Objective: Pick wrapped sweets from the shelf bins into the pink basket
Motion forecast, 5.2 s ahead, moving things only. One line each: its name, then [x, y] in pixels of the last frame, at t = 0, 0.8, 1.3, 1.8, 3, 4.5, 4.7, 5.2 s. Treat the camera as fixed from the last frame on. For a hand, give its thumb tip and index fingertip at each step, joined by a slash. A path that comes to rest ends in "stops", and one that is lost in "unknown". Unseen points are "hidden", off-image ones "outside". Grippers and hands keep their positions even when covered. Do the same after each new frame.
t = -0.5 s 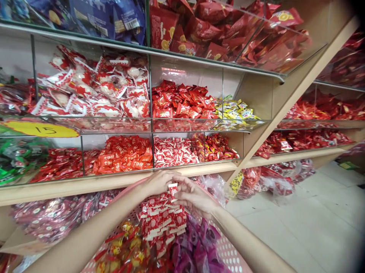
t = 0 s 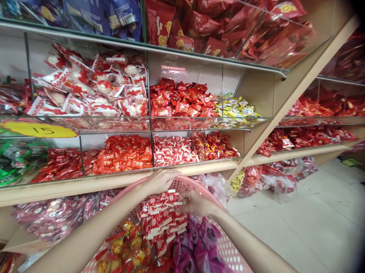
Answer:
red and white wrapped sweet: hidden hidden hidden [195, 149] [169, 199] [159, 213] [157, 212] hidden
right hand: [175, 213]/[183, 207] [178, 206]/[184, 203] [194, 152]/[192, 154] [197, 148]/[195, 150] [169, 200]/[171, 202] [164, 220]/[164, 220] [159, 216]/[163, 213] [192, 152]/[191, 153]

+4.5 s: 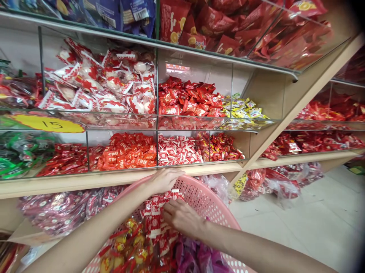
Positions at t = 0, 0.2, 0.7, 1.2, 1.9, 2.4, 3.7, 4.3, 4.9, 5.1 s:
red and white wrapped sweet: hidden hidden hidden hidden [174, 190] [170, 202] hidden hidden hidden hidden
red and white wrapped sweet: hidden hidden hidden hidden hidden hidden hidden [184, 188] [162, 197] [161, 198]
left hand: [176, 178]/[186, 174] [175, 178]/[185, 174] [176, 177]/[186, 174] [176, 177]/[186, 174] [175, 179]/[185, 175] [176, 177]/[186, 174] [177, 177]/[186, 174] [180, 174]/[187, 174] [181, 167]/[184, 172] [181, 168]/[185, 173]
right hand: [166, 220]/[167, 219] [162, 215]/[166, 212] [197, 153]/[195, 153] [195, 154]/[194, 154] [179, 190]/[175, 193] [174, 201]/[174, 204] [191, 154]/[188, 152] [182, 186]/[185, 179] [161, 200]/[160, 192] [160, 200]/[160, 191]

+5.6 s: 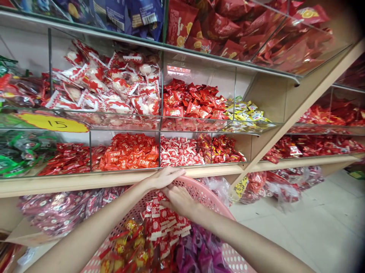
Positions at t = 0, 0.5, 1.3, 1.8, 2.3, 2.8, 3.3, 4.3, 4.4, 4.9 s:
red and white wrapped sweet: hidden hidden [182, 151] [191, 151] [185, 170] [171, 193] [172, 189] [166, 192] stops
left hand: [184, 171]/[186, 176] [184, 169]/[187, 177] [184, 171]/[185, 179] [185, 171]/[185, 180] [186, 179]/[182, 183] [177, 174]/[186, 175] [180, 174]/[187, 175] stops
right hand: [161, 203]/[158, 188] [177, 197]/[181, 200] [182, 153]/[181, 154] [193, 151]/[193, 153] [189, 163]/[189, 165] [175, 190]/[172, 193] [176, 187]/[169, 187] [169, 197]/[171, 197] [166, 197]/[167, 195] [168, 188]/[166, 189]

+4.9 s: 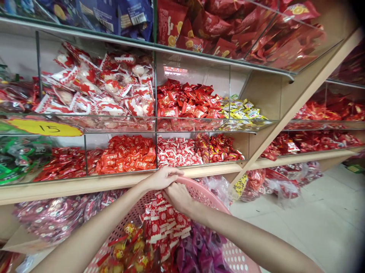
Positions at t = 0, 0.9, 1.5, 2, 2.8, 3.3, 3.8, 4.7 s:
red and white wrapped sweet: hidden hidden [189, 150] [192, 166] [172, 194] [165, 194] [167, 196] hidden
right hand: [166, 190]/[165, 190] [183, 170]/[186, 174] [192, 153]/[190, 155] [190, 165]/[192, 162] [170, 200]/[169, 195] [166, 197]/[167, 192] [166, 201]/[173, 196] [172, 157]/[170, 153]

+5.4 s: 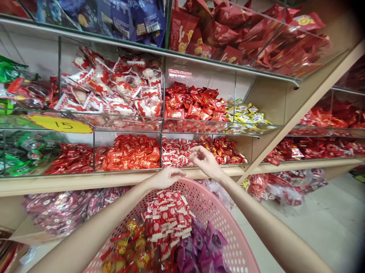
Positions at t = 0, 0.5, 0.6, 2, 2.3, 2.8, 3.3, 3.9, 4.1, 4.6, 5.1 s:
red and white wrapped sweet: [192, 156] [182, 199] [180, 198] [175, 197] hidden hidden hidden hidden hidden hidden hidden
red and white wrapped sweet: hidden hidden hidden hidden hidden [198, 150] [189, 161] [172, 194] [165, 201] [147, 211] [142, 214]
right hand: [190, 157]/[190, 153] [185, 200]/[187, 201] [182, 198]/[184, 199] [178, 202]/[179, 199] [190, 165]/[191, 167] [201, 155]/[198, 158] [191, 158]/[192, 158] [176, 194]/[176, 196] [169, 204]/[166, 210] [152, 214]/[151, 216] [145, 221]/[147, 221]

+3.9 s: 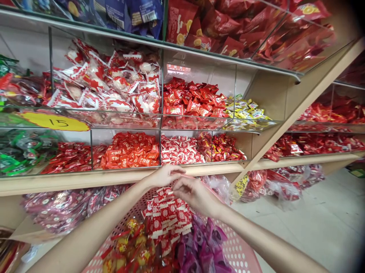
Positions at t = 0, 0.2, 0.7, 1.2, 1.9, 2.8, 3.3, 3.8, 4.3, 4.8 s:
red and white wrapped sweet: [172, 192] [164, 198] [147, 208] [142, 212] [143, 212] [143, 212] [143, 212] hidden hidden hidden
red and white wrapped sweet: hidden hidden hidden hidden hidden [177, 154] [170, 185] [149, 209] stops
right hand: [176, 191]/[176, 194] [169, 202]/[166, 208] [152, 212]/[151, 214] [145, 219]/[147, 219] [167, 176]/[167, 179] [174, 154]/[181, 149] [171, 196]/[173, 182] [150, 218]/[145, 209] [148, 211]/[145, 204] [165, 166]/[165, 166]

